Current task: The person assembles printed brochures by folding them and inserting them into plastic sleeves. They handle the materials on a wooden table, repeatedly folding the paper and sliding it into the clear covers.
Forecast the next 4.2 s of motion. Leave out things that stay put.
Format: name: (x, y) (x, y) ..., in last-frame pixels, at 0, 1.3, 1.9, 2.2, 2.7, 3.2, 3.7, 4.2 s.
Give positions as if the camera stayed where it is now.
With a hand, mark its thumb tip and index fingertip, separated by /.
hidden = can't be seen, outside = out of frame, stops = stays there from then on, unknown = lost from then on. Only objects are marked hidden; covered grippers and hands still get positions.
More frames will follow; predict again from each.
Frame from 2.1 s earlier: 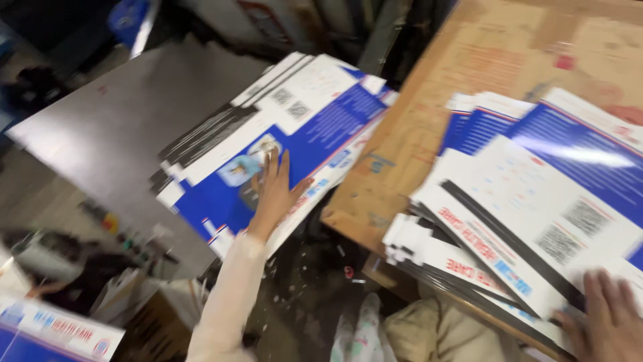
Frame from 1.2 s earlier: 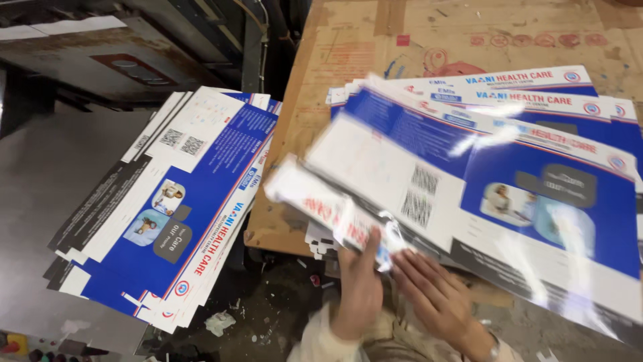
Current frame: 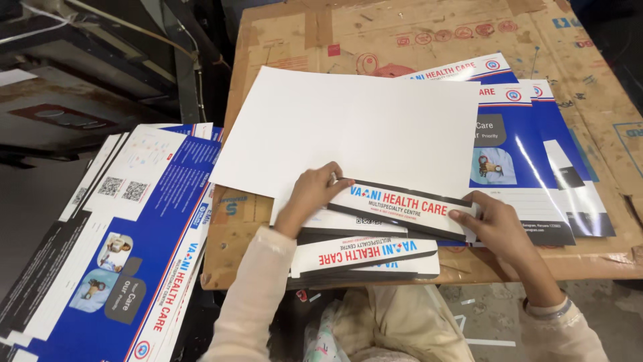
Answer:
printed health care folder: (347, 139) (342, 155) (348, 157) (351, 151) (482, 120) (476, 121) (468, 125) (463, 124)
left hand: (355, 184)/(340, 175) (394, 199)/(396, 168) (405, 198)/(390, 171) (401, 213)/(392, 188) (398, 237)/(402, 221) (387, 226)/(389, 212) (383, 221)/(390, 213) (381, 225)/(391, 218)
right hand: (452, 213)/(459, 209) (409, 215)/(407, 188) (465, 184)/(486, 156) (480, 217)/(492, 203) (414, 235)/(406, 225) (401, 219)/(400, 217) stops

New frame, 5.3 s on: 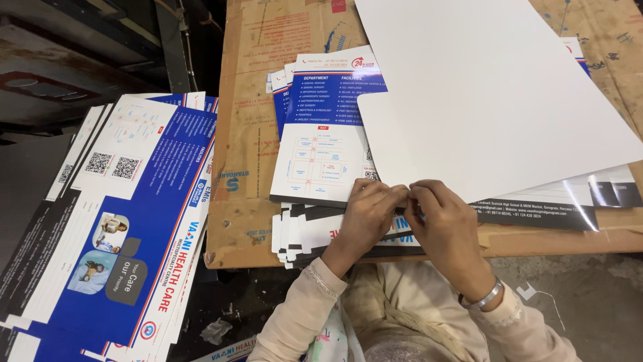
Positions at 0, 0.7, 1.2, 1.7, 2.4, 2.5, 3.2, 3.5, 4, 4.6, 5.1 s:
printed health care folder: (482, 93) (490, 96) (469, 98) (368, 115) (365, 114) (363, 119) (354, 126) (360, 127) (348, 128) (371, 132) (386, 174)
left hand: (397, 200)/(405, 193) (394, 197)/(400, 191) (410, 217)/(424, 212) (378, 183)/(362, 161) (422, 180)/(429, 152) (424, 181)/(433, 152) (429, 176)/(434, 145) (429, 182)/(435, 150) (456, 173)/(450, 144) (369, 169)/(366, 142) (282, 200)/(222, 149)
right hand: (410, 200)/(413, 193) (642, 267)/outside (451, 218)/(456, 209) (488, 219)/(507, 203) (497, 197)/(504, 202) (500, 195)/(508, 200) (449, 235)/(475, 178) (442, 233)/(479, 169) (423, 228)/(463, 167) (446, 265)/(478, 208) (545, 236)/(538, 221)

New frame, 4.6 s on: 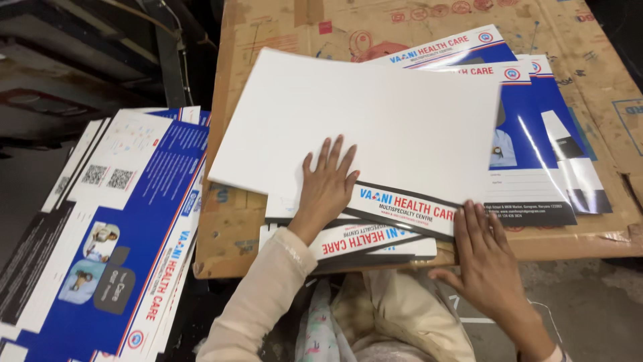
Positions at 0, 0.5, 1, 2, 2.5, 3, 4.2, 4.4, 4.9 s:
printed health care folder: (357, 136) (370, 174) (309, 171) (102, 243) (84, 261) (98, 253) (110, 244) (106, 244) (89, 245)
printed health care folder: (522, 151) (522, 151) (522, 151) (395, 163) (396, 160) (390, 162) (388, 160) (389, 153) (406, 165)
left hand: (358, 172)/(354, 146) (272, 203)/(212, 154) (163, 271)/(143, 247) (63, 314)/outside (227, 254)/(212, 231) (201, 249)/(190, 216) (202, 193)/(170, 181) (193, 187)/(161, 178) (231, 225)/(232, 208)
right hand: (433, 263)/(462, 207) (526, 231)/(518, 216) unknown

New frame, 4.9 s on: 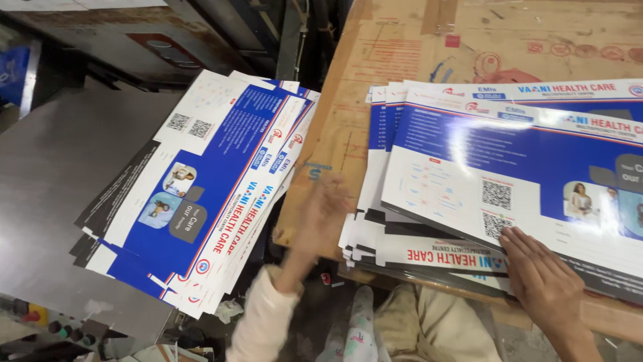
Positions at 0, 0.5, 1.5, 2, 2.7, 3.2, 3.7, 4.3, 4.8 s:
printed health care folder: (543, 191) (525, 136) (499, 150) (528, 167) (178, 160) (222, 172) (213, 160) stops
printed health care folder: (563, 93) (563, 93) (563, 93) (563, 93) (563, 93) (529, 165) (533, 166) (522, 179) (535, 63)
left hand: (333, 195)/(335, 180) (447, 182)/(453, 188) (487, 297)/(533, 250) (390, 162)/(405, 134) (6, 204)/outside (143, 200)/(127, 185) (349, 244)/(357, 229) (360, 278)/(346, 246) (487, 182)/(516, 139)
right hand: (512, 253)/(506, 236) (482, 249)/(487, 219) (535, 280)/(543, 259) outside (573, 190)/(569, 185) (522, 210)/(529, 198) (420, 266)/(424, 229) (402, 283)/(403, 259) (481, 251)/(489, 230)

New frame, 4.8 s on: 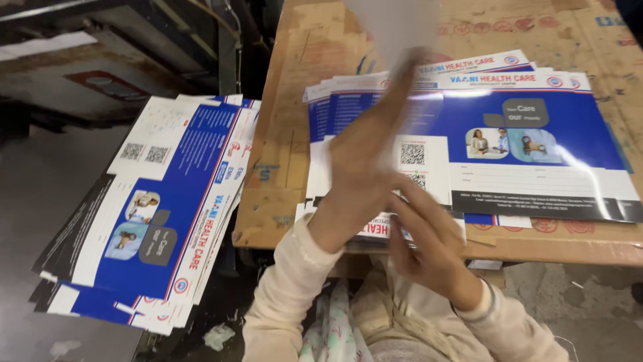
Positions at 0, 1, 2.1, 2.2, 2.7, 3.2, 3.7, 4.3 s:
printed health care folder: (397, 50) (381, 127) (379, 123) (378, 125) (532, 99) (514, 92) (521, 94) (483, 99)
left hand: (391, 158)/(397, 115) (392, 178)/(379, 160) (393, 177)/(383, 148) (395, 184)/(385, 157) (425, 205)/(430, 192) (423, 197)/(421, 188) (418, 205)/(422, 164) (421, 183)/(427, 179)
right hand: (394, 218)/(390, 197) (488, 192)/(502, 185) (484, 197)/(509, 176) (491, 205)/(501, 195) (451, 205)/(439, 188) (441, 197)/(442, 188) (446, 199)/(447, 185) (448, 192)/(447, 186)

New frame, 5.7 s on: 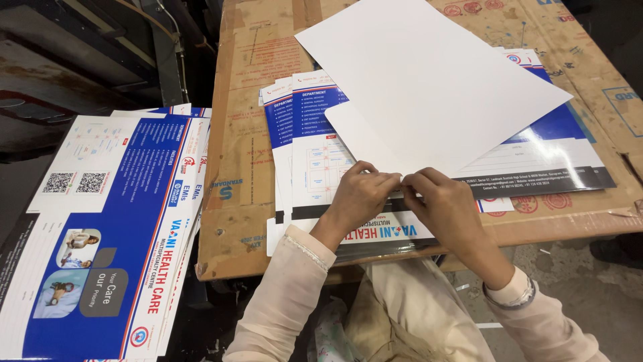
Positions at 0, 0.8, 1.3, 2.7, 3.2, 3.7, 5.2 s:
printed health care folder: (422, 90) (422, 86) (372, 117) (339, 133) (347, 134) (345, 135) (337, 144)
left hand: (387, 185)/(398, 178) (396, 185)/(398, 182) (409, 218)/(409, 202) (419, 179)/(425, 154) (373, 178)/(378, 154) (368, 177)/(371, 152) (364, 174)/(359, 151)
right hand: (407, 190)/(408, 185) (561, 233)/(564, 226) (443, 217)/(444, 210) (380, 280)/(418, 217) (387, 269)/(431, 204) (407, 257)/(466, 200) (472, 212)/(477, 212)

